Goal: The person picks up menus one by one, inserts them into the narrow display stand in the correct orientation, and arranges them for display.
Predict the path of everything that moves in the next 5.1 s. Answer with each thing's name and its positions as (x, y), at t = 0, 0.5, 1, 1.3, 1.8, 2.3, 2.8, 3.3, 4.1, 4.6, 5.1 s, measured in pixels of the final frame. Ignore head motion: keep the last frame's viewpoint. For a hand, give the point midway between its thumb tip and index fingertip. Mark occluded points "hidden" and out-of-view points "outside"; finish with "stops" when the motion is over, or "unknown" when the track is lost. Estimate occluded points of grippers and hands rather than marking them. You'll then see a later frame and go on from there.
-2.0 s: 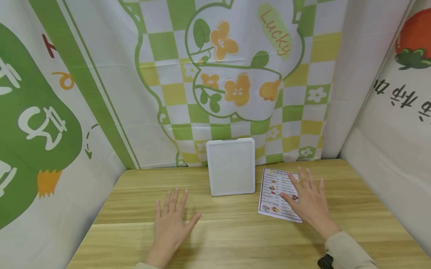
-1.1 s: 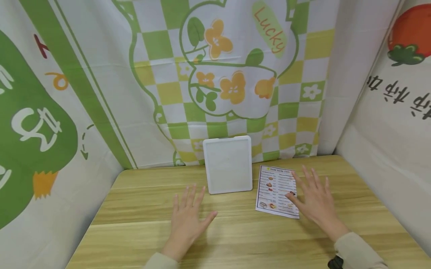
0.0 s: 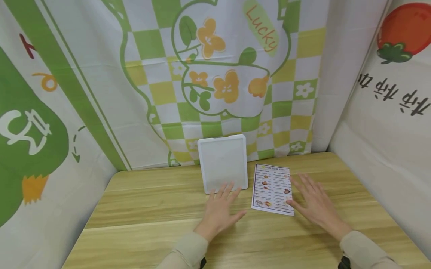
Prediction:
left hand: (237, 197) (244, 196) (246, 198) (250, 199) (255, 204) (255, 203) (255, 202) (256, 202) (252, 195) stops
right hand: (281, 187) (280, 194) (279, 198) (279, 200) (281, 203) (281, 200) (282, 195) (284, 188) (288, 190) (290, 190) (292, 190)

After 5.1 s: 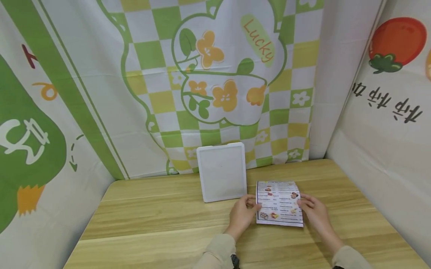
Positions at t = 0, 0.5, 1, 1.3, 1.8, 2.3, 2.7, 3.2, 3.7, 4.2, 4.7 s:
printed dim sum menu sheet: (279, 200) (279, 197) (278, 195) (276, 195) (269, 192) (259, 190) (251, 188) (242, 184) (236, 181) (231, 172) (227, 166)
left hand: (251, 199) (252, 197) (250, 194) (247, 194) (241, 193) (231, 193) (223, 192) (214, 191) (207, 189) (202, 183) (199, 173)
right hand: (291, 196) (294, 195) (293, 193) (292, 192) (286, 190) (275, 187) (267, 184) (258, 180) (251, 177) (247, 171) (244, 163)

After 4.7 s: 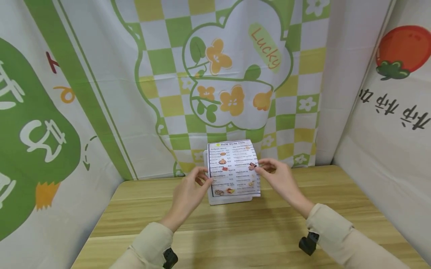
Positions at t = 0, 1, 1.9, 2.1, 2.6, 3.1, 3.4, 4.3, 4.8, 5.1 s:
printed dim sum menu sheet: (234, 168) (228, 142) (225, 127) (224, 124) (221, 115) (220, 114) (221, 115) (219, 123) (223, 131) (223, 135)
left hand: (206, 174) (202, 156) (201, 141) (201, 137) (198, 130) (198, 129) (199, 131) (198, 137) (200, 142) (201, 143)
right hand: (250, 165) (244, 147) (242, 131) (241, 128) (237, 120) (236, 118) (236, 118) (235, 127) (236, 134) (237, 137)

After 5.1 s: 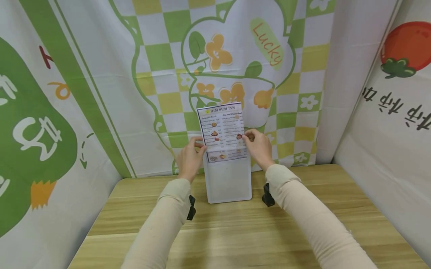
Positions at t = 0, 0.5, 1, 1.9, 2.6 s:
printed dim sum menu sheet: (222, 134) (224, 139) (225, 144) (225, 149) (226, 159)
right hand: (237, 136) (237, 131) (237, 133) (235, 126) (235, 132)

